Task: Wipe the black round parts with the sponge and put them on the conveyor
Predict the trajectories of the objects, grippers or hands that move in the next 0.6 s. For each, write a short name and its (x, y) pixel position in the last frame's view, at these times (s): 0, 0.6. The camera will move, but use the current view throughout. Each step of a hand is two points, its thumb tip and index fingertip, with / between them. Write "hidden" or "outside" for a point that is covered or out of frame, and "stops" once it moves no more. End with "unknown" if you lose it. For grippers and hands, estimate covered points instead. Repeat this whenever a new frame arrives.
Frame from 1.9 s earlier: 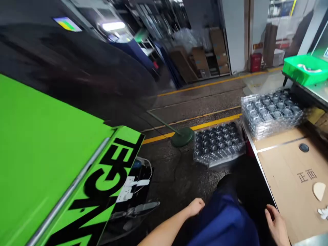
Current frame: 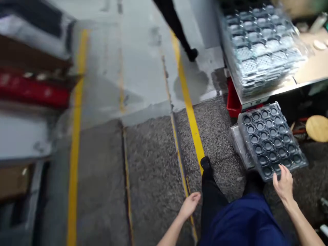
right hand: (276, 173)/(279, 164) (251, 184)/(263, 193)

